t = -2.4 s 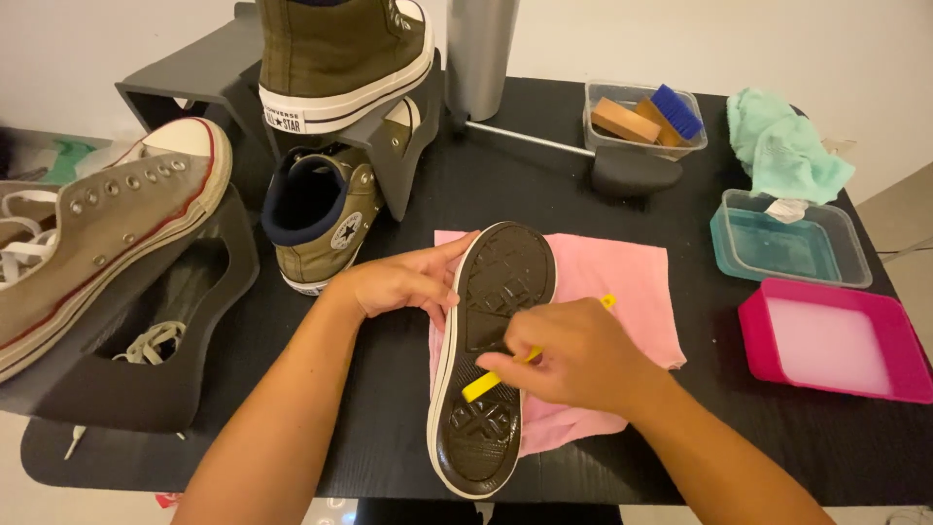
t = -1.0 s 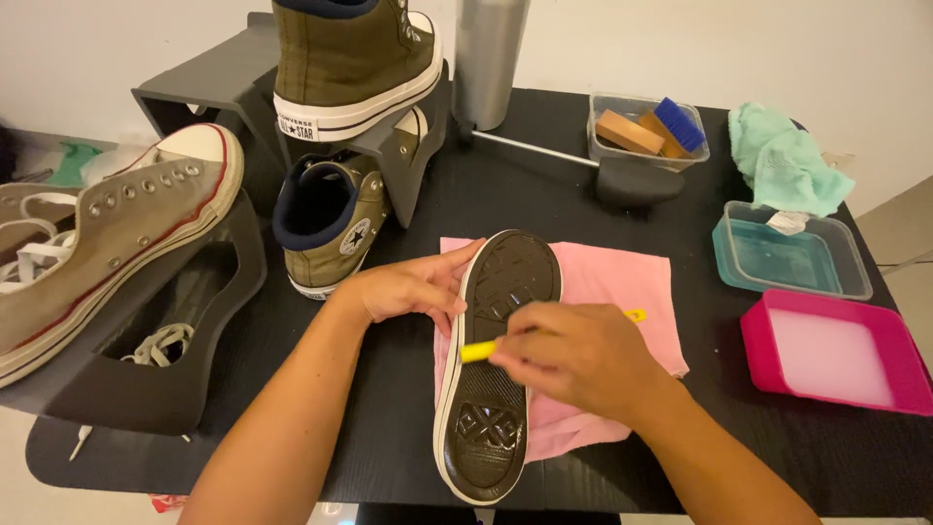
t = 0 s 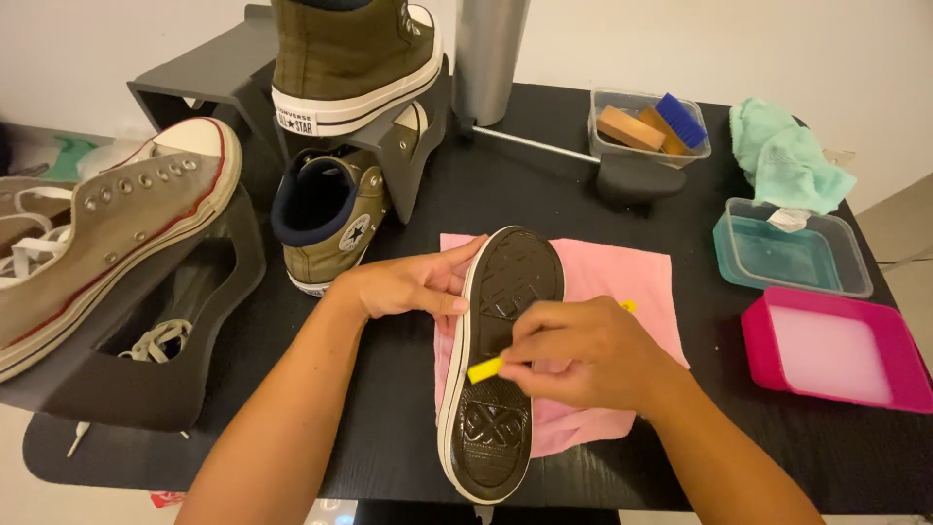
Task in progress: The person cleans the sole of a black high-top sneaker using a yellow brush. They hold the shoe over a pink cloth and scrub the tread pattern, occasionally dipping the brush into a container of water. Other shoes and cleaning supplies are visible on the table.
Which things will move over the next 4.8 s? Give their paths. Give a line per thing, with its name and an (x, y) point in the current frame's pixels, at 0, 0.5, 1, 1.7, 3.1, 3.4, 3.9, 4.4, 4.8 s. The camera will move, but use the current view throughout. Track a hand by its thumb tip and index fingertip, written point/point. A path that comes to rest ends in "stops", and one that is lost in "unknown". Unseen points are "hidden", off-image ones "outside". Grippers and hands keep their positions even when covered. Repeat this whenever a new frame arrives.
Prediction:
yellow brush: (551, 341) (562, 312) (568, 316) (575, 313) (608, 274) (608, 274) (595, 250) (573, 258) (583, 268)
left hand: (467, 309)/(496, 234) (470, 312)/(497, 236) (476, 310)/(507, 230) (471, 310)/(502, 245) (465, 308)/(502, 253) stops
right hand: (508, 362)/(512, 368) (515, 317)/(517, 325) (522, 331)/(529, 334) (535, 332)/(535, 335) (562, 277)/(560, 276) (564, 284)/(563, 284) (556, 249)/(546, 241) (543, 274)/(535, 275) (546, 281)/(540, 276)

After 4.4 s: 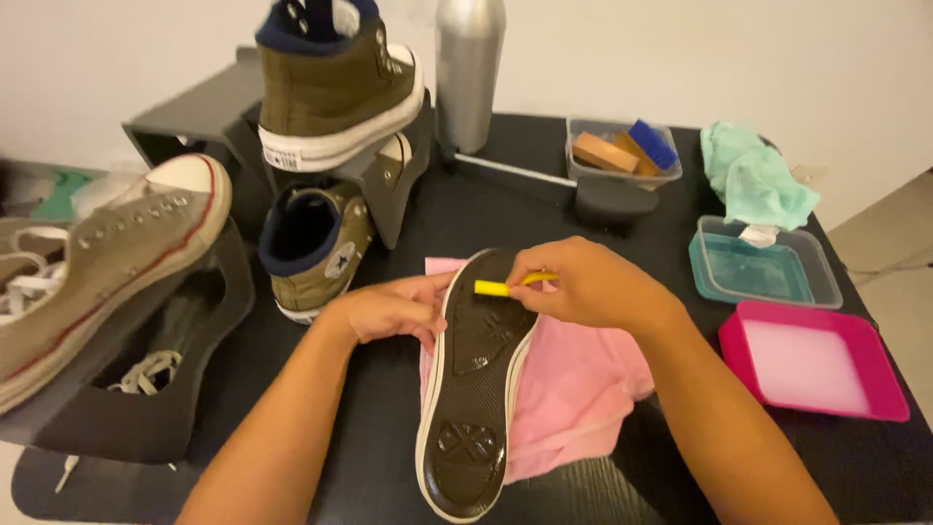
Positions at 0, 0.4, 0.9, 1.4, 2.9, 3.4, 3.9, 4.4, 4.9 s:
yellow brush: (550, 277) (559, 286) (577, 296) (583, 301) (562, 317) (581, 293) (577, 302) (566, 324) (579, 308)
left hand: (445, 328)/(484, 278) (443, 327)/(481, 274) (459, 323)/(485, 295) (449, 327)/(486, 289) (474, 332)/(499, 292) (472, 332)/(499, 291) (462, 328)/(492, 299) (455, 327)/(488, 307) (453, 327)/(487, 310)
right hand: (522, 294)/(515, 294) (525, 300)/(519, 295) (537, 304)/(529, 296) (545, 307)/(533, 303) (523, 329)/(512, 332) (540, 294)/(530, 289) (542, 315)/(527, 307) (530, 343)/(519, 344) (548, 325)/(531, 320)

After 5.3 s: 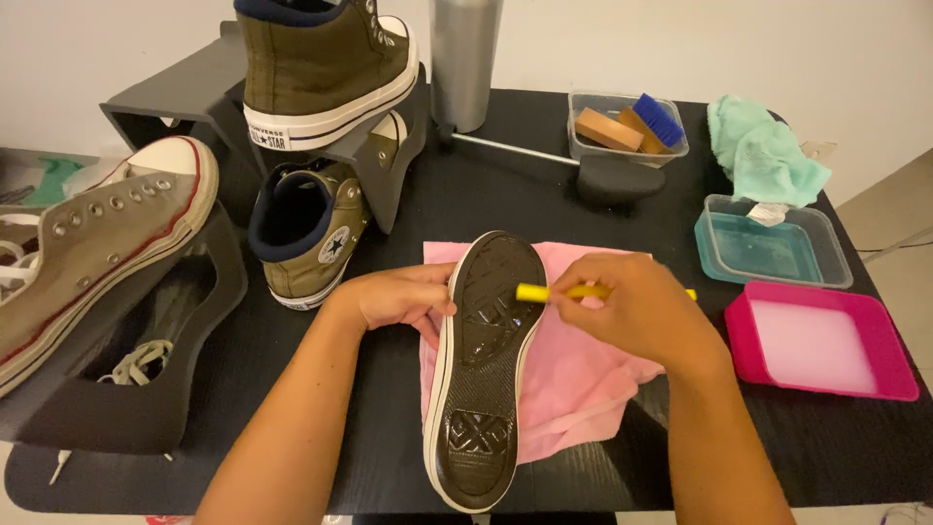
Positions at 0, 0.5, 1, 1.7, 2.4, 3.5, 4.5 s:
yellow brush: (605, 293) (582, 314) (564, 339) (582, 312) (560, 332) (543, 364) (549, 323)
right hand: (564, 304)/(554, 299) (552, 336)/(541, 334) (532, 364)/(524, 365) (551, 331)/(534, 326) (529, 354)/(516, 353) (514, 395)/(505, 397) (509, 339)/(504, 344)

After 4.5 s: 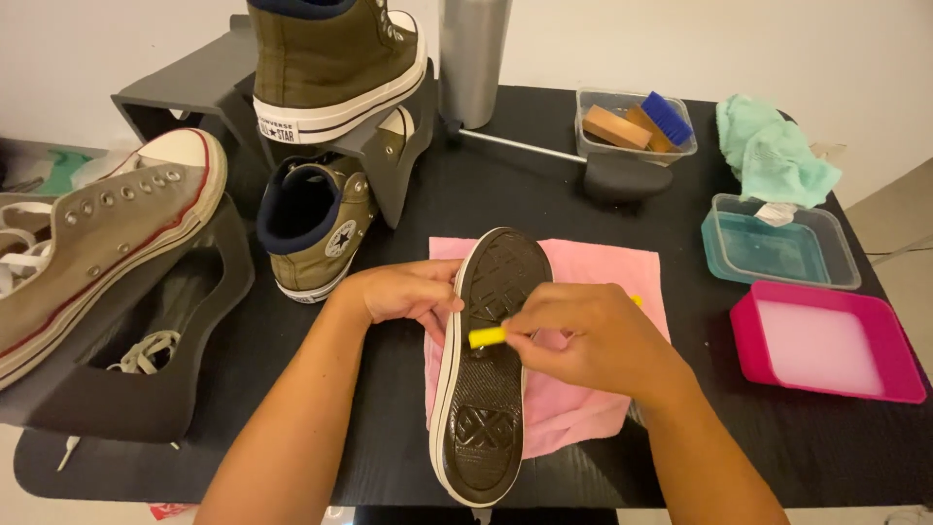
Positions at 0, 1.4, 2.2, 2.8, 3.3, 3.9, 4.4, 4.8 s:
yellow brush: (555, 319) (582, 317) (586, 310) (593, 295) (569, 316) (582, 309) (604, 284) (576, 311)
right hand: (515, 335)/(510, 339) (536, 343)/(537, 349) (547, 333)/(540, 335) (553, 315)/(546, 314) (538, 333)/(524, 332) (556, 334)/(540, 327) (566, 301)/(553, 297) (544, 331)/(536, 331)

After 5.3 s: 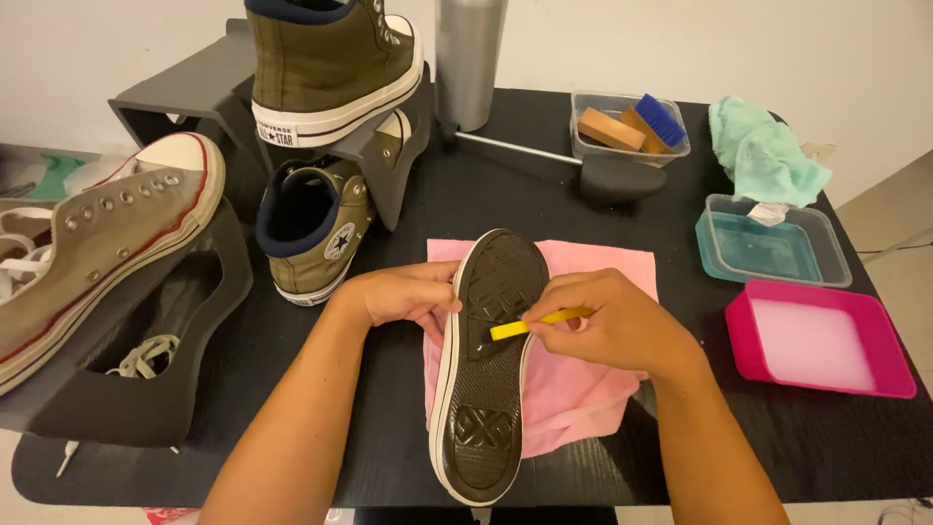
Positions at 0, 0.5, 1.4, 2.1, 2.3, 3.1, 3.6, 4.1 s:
yellow brush: (569, 314) (564, 316) (581, 300) (590, 261) (585, 265) (601, 276) (584, 277) (577, 280)
left hand: (460, 308)/(493, 288) (459, 307)/(489, 289) (458, 308)/(490, 289) (449, 307)/(482, 249) (448, 306)/(479, 237) (450, 311)/(478, 231) (455, 313)/(480, 232) (463, 312)/(486, 232)
right hand: (539, 332)/(524, 330) (533, 332)/(515, 326) (545, 316)/(528, 307) (579, 276)/(558, 267) (553, 286)/(541, 283) (570, 289)/(561, 281) (547, 290)/(542, 285) (537, 287)/(536, 286)

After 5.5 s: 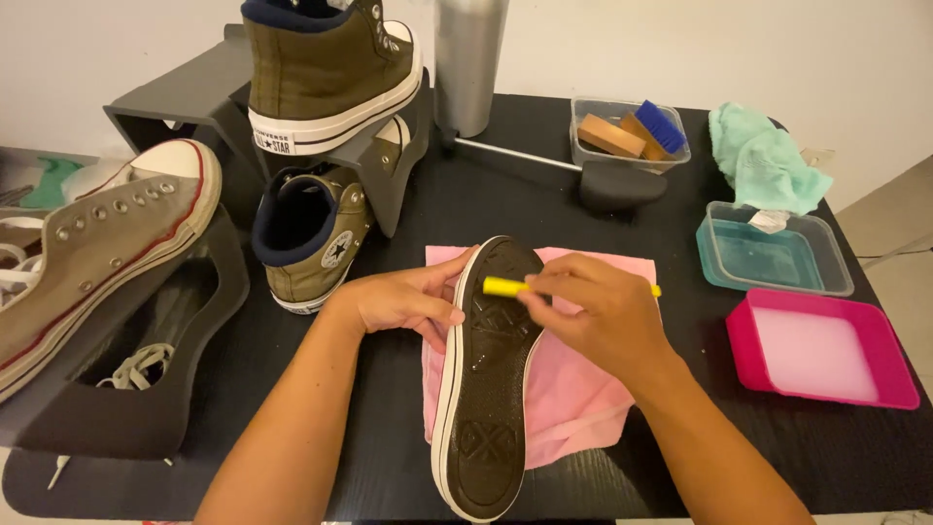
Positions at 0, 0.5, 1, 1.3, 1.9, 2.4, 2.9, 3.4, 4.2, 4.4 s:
yellow brush: (571, 290) (587, 267) (582, 262) (580, 261) (588, 247) (592, 251) (586, 267) (568, 304) (573, 302) (581, 296)
right hand: (530, 290)/(530, 290) (549, 261)/(548, 258) (547, 257)/(544, 250) (541, 255)/(539, 248) (552, 239)/(551, 231) (560, 242)/(551, 236) (557, 272)/(547, 263) (534, 307)/(518, 304) (540, 305)/(523, 303) (546, 301)/(534, 294)

